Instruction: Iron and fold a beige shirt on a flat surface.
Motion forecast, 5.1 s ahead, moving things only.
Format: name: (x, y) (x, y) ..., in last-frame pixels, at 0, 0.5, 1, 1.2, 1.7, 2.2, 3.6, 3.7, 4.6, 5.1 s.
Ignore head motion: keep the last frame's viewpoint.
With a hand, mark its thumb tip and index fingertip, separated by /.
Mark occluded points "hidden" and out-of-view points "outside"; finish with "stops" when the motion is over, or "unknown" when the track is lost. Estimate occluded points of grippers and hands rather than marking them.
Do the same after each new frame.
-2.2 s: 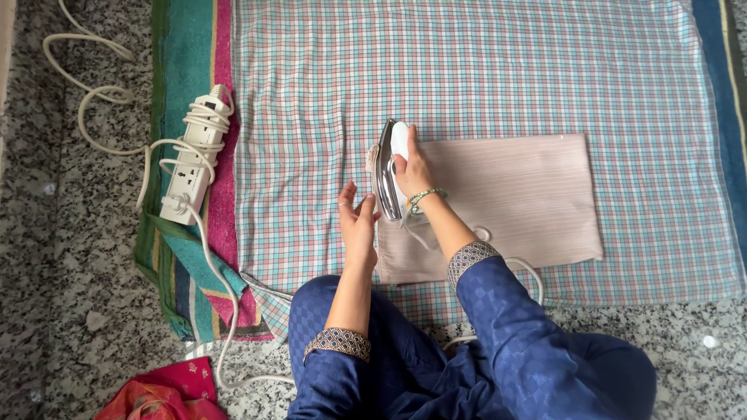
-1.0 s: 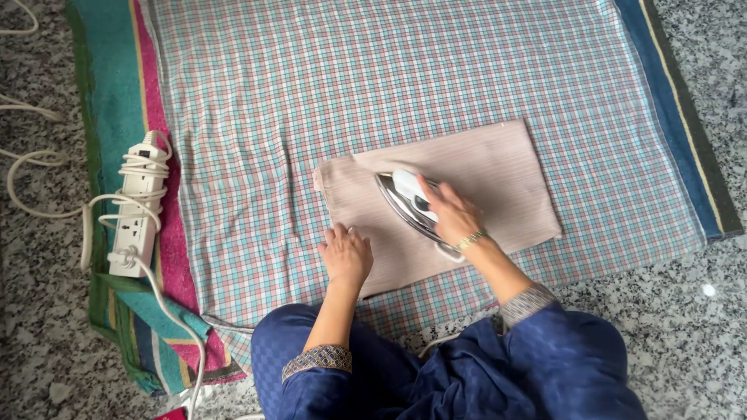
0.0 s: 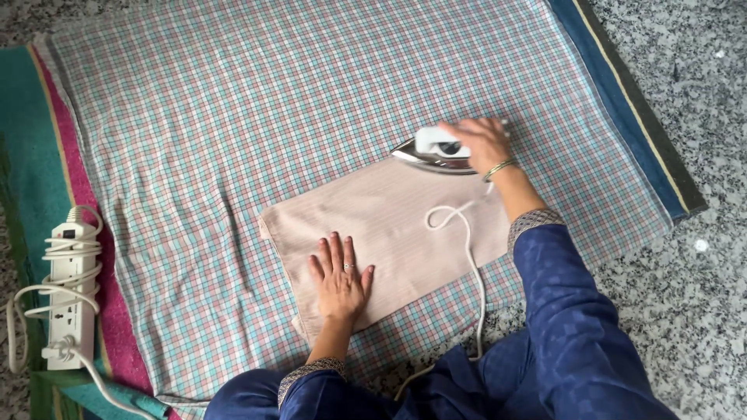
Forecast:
white and chrome electric iron: (445, 150) (502, 186) (469, 274) (439, 312) (366, 386) (556, 270) (611, 278) stops
beige embroidered shirt: (385, 239) (385, 239) (385, 239) (385, 239) (385, 239) (385, 239) (335, 278) (331, 280) (383, 183) (385, 259)
left hand: (371, 264)/(345, 235) (367, 262)/(342, 233) (347, 315)/(318, 255) (319, 349)/(297, 270) (298, 295)/(241, 271) (392, 295)/(372, 255) (257, 272)/(261, 274) (270, 272)/(261, 275) (272, 271)/(259, 267) (273, 267)/(284, 265)
right hand: (471, 145)/(437, 127) (514, 182)/(492, 158) (474, 244)/(458, 230) (440, 270)/(424, 257) (359, 338)/(342, 323) (557, 239)/(539, 230) (290, 340)/(288, 301) (324, 297)/(333, 269) (384, 190)/(398, 161) (390, 349)/(361, 318)

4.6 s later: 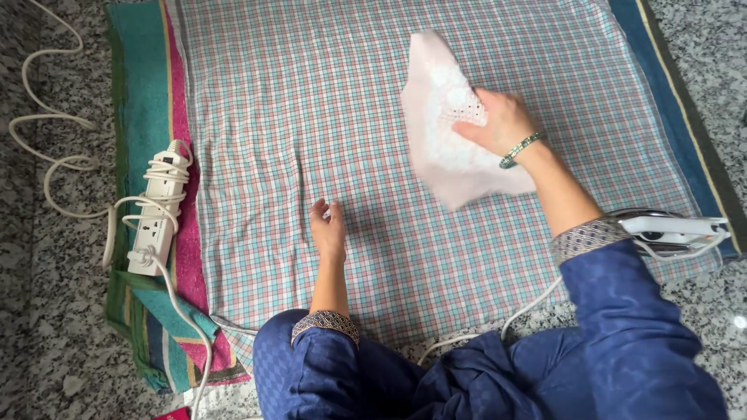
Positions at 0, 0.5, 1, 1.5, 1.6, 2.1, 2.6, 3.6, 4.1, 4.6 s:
white and chrome electric iron: (665, 233) (665, 233) (657, 226) (573, 211) (536, 218) (497, 240) (645, 212) (649, 212) (650, 212) (489, 234)
beige embroidered shirt: (455, 126) (438, 207) (434, 208) (444, 202) (444, 202) (444, 202) (428, 202) (427, 204) (436, 206) (436, 206)
left hand: (335, 204)/(323, 202) (334, 204)/(342, 207) (358, 213)/(355, 209) (389, 227)/(373, 202) (397, 235)/(380, 207) (458, 188)/(458, 172) (495, 178)/(486, 167) (501, 165)/(494, 156) (543, 329)/(528, 329) (461, 335)/(443, 300)
right hand: (455, 131)/(471, 111) (427, 288)/(408, 253) (654, 239)/(667, 212) (587, 185)/(588, 169) (551, 189)/(551, 176) (480, 249)/(511, 221) (607, 233)/(666, 219) (613, 234)/(663, 221) (619, 229)/(673, 215) (476, 232)/(503, 202)

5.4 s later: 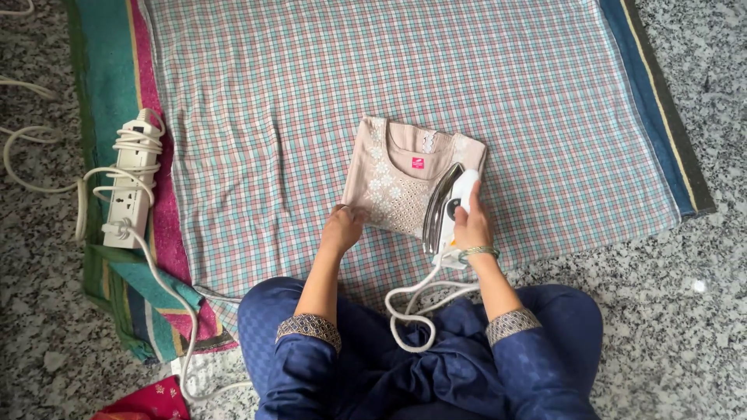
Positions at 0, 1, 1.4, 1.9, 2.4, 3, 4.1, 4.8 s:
white and chrome electric iron: (451, 212) (388, 214) (371, 148) (364, 192) (445, 215) (482, 161) (556, 210) (556, 210)
left hand: (360, 212)/(352, 214) (356, 212)/(351, 217) (348, 201)/(333, 190) (332, 188)/(314, 174) (374, 212)/(357, 198) (395, 215)/(388, 205) (341, 186)/(336, 196) (365, 188)/(370, 182)
right hand: (460, 211)/(482, 179) (393, 218)/(405, 178) (370, 144)/(385, 105) (363, 199)/(373, 160) (455, 218)/(472, 183) (490, 159)/(513, 127) (456, 202)/(477, 198) (453, 201)/(460, 195)

